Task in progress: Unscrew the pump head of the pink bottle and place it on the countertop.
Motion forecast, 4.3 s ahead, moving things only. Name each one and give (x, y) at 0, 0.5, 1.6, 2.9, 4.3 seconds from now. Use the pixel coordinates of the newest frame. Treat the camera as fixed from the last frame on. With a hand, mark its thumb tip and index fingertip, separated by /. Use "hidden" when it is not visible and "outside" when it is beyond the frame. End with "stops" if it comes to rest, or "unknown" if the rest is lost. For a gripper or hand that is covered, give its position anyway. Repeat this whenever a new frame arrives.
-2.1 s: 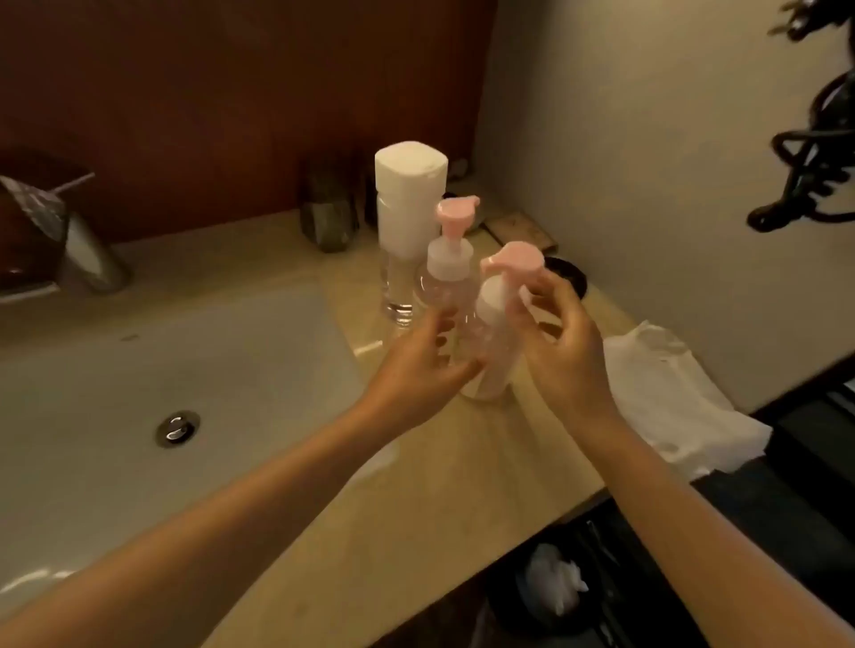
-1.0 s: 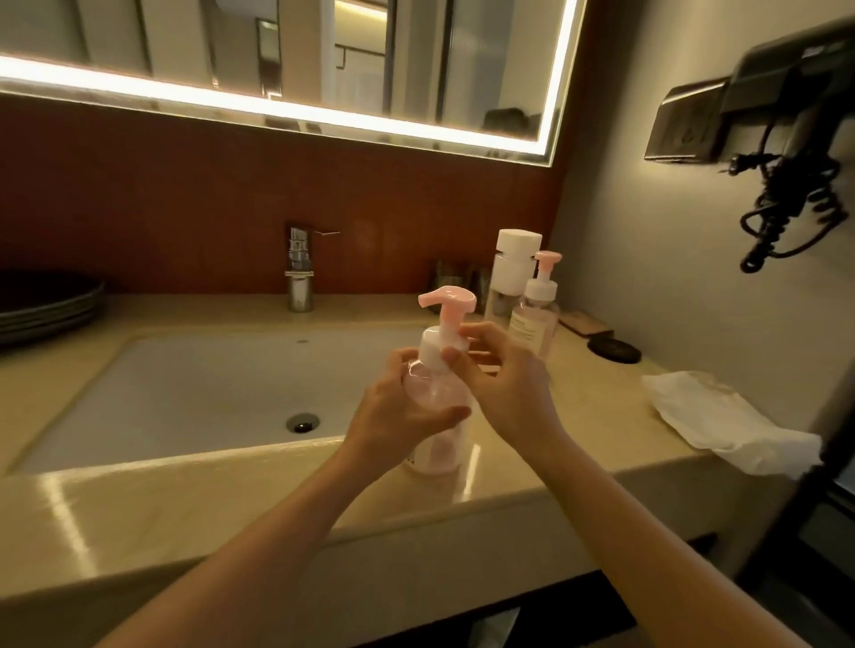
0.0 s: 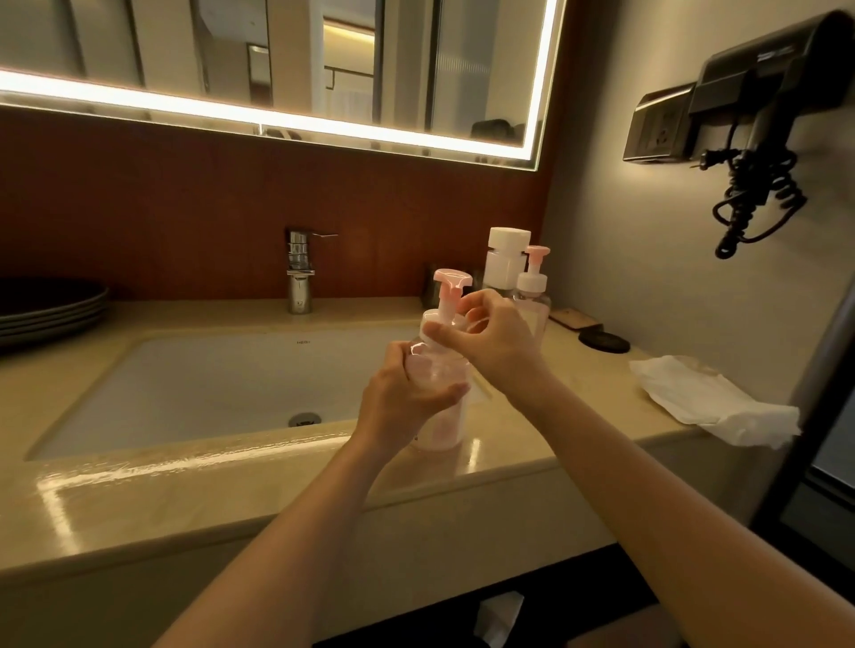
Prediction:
right hand: (421, 316)/(454, 298) (417, 312)/(461, 276) (410, 304)/(455, 285) (421, 294)/(461, 278) (421, 302)/(448, 288)

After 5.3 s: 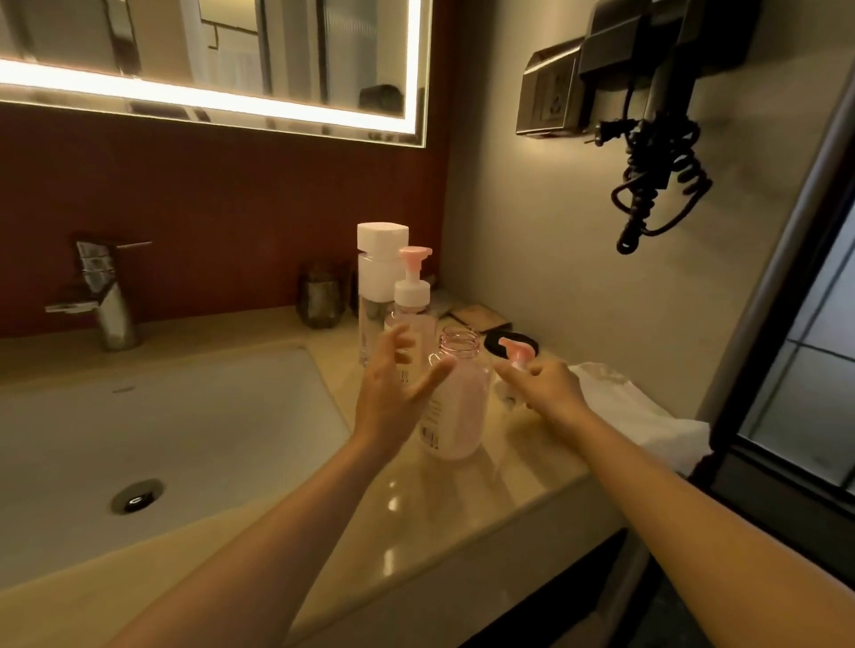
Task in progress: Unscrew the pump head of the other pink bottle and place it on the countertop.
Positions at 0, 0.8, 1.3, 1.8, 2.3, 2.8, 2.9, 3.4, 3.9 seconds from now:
pink pump head: (514, 366) (495, 392) (496, 405) stops
pink bottle: (413, 343) (411, 343) (384, 396) (349, 480) (346, 490) stops
pink pump head: (413, 277) (415, 277) (391, 307) (369, 342) stops
left hand: (463, 356)/(412, 322) (429, 338)/(390, 322) (412, 394)/(368, 367) (389, 477)/(331, 421) (386, 483)/(325, 427) stops
right hand: (493, 358)/(506, 387) (489, 355)/(498, 365) (497, 301)/(484, 309) (316, 369)/(378, 330) (324, 370)/(379, 338) (330, 366)/(375, 338) (347, 361)/(378, 328) (342, 362)/(380, 312) (326, 367)/(383, 318)

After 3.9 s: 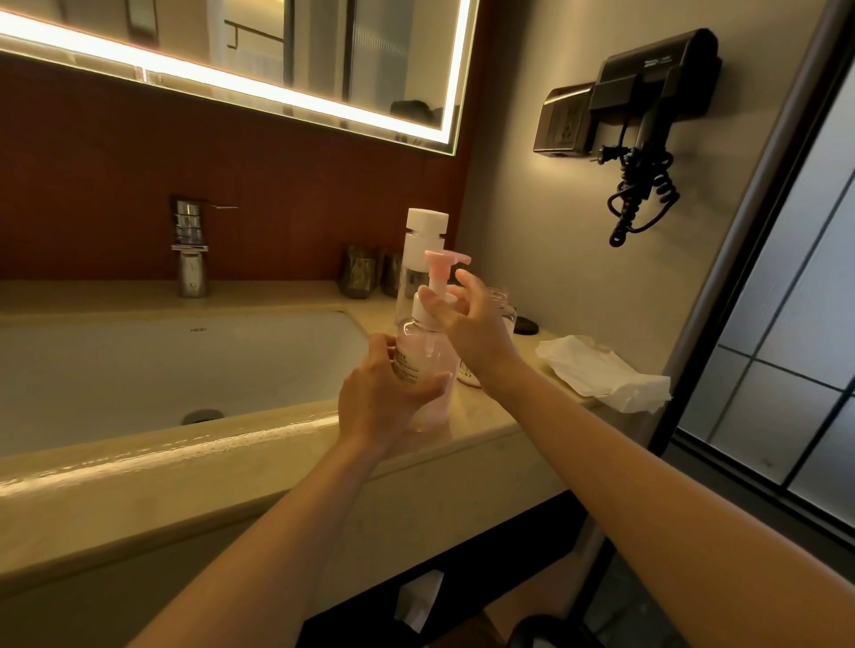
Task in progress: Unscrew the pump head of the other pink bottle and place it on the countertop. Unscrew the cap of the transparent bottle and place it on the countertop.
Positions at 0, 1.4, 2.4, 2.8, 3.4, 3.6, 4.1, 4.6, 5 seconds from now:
pink bottle: (426, 375) (425, 375) (426, 375) (425, 375) (443, 359) (457, 351) (481, 332) (487, 326) (487, 326)
pink pump head: (438, 283) (440, 281) (437, 283) (441, 283) (551, 229) (637, 243) (544, 329) stops
left hand: (450, 373)/(400, 340) (450, 374)/(400, 341) (451, 373)/(401, 342) (449, 373)/(401, 339) (462, 368)/(424, 330) (477, 359)/(439, 323) (500, 339)/(471, 309) (489, 324)/(447, 290) (435, 303)/(399, 297)
right hand: (420, 285)/(450, 264) (413, 286)/(452, 271) (437, 281)/(446, 268) (417, 294)/(446, 271) (535, 224)/(551, 216) (624, 233)/(635, 238) (528, 321)/(537, 346) (535, 313)/(536, 339) (538, 296)/(534, 310)

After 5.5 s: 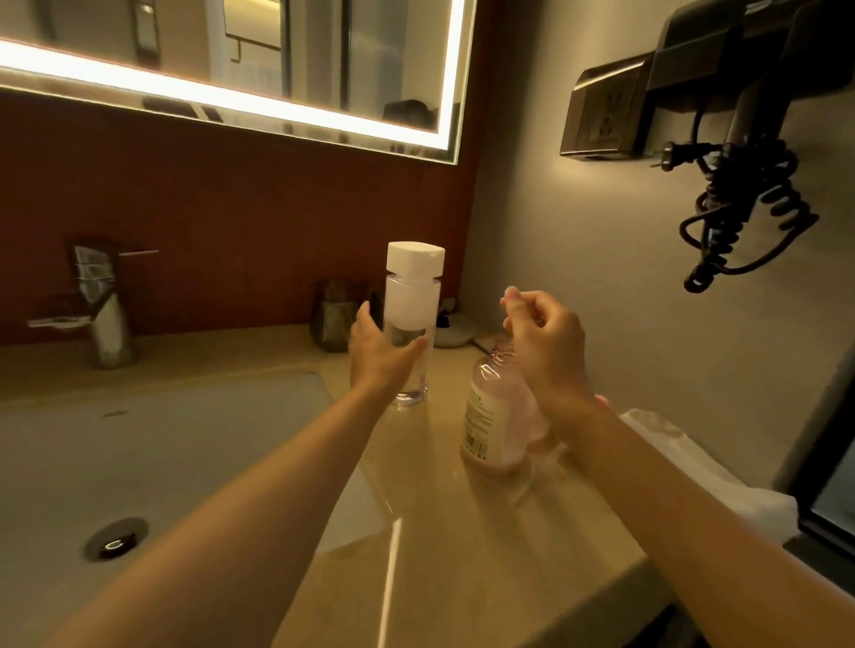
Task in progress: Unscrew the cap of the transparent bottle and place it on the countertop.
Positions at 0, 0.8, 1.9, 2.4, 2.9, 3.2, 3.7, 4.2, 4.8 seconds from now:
transparent bottle with white top: (409, 337) (433, 423) (440, 477) stops
white bottle cap: (415, 259) (445, 305) (448, 334) stops
left hand: (427, 335)/(364, 298) (460, 421)/(413, 375) (477, 483)/(408, 421) stops
right hand: (515, 283)/(506, 295) (512, 275)/(525, 277) (401, 323)/(448, 283) (391, 321)/(444, 285) (390, 332)/(431, 277) (377, 331)/(423, 253) (373, 325)/(417, 256) (375, 309)/(427, 240) (383, 305)/(435, 245)

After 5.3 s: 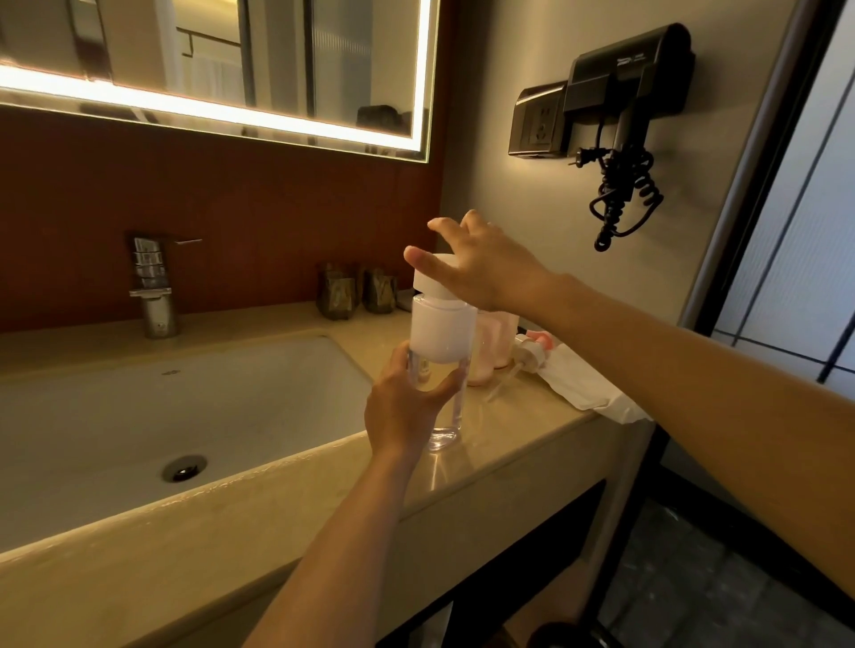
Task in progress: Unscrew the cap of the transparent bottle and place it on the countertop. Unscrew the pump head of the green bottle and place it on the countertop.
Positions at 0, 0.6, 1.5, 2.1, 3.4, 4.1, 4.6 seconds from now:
transparent bottle with white top: (440, 370) (440, 370) (440, 370) (440, 369) (451, 344) (452, 326) hidden
white bottle cap: (438, 275) (440, 274) (441, 275) (441, 274) (492, 401) (516, 406) hidden
left hand: (466, 367)/(417, 340) (465, 368)/(418, 340) (467, 369)/(420, 342) (466, 368)/(420, 343) (460, 344)/(416, 321) (186, 273)/(169, 276) unknown
right hand: (410, 251)/(430, 219) (411, 263)/(440, 244) (403, 267)/(435, 222) (412, 268)/(428, 231) (469, 420)/(482, 376) (275, 277)/(297, 249) outside

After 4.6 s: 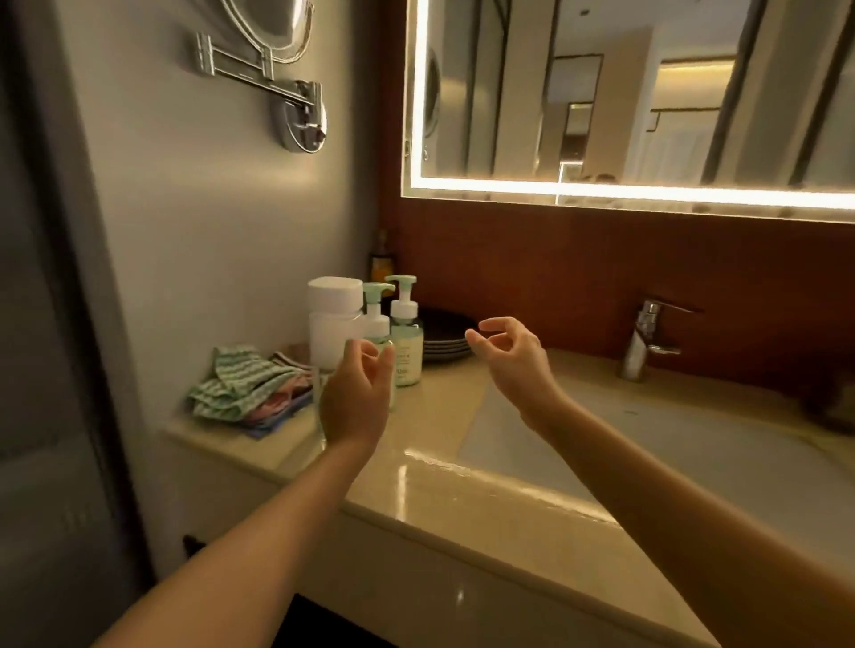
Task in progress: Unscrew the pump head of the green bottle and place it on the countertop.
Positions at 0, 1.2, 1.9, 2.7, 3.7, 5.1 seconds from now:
green bottle: (383, 370) (398, 399) (416, 423) stops
green pump head: (375, 309) (397, 321) (418, 341) stops
left hand: (389, 344)/(376, 353) (393, 382)/(367, 374) (431, 413)/(401, 384) stops
right hand: (468, 327)/(478, 319) (379, 329)/(388, 328) (389, 353)/(415, 343) (397, 362)/(411, 329) (389, 364)/(415, 334) (391, 361)/(410, 342)

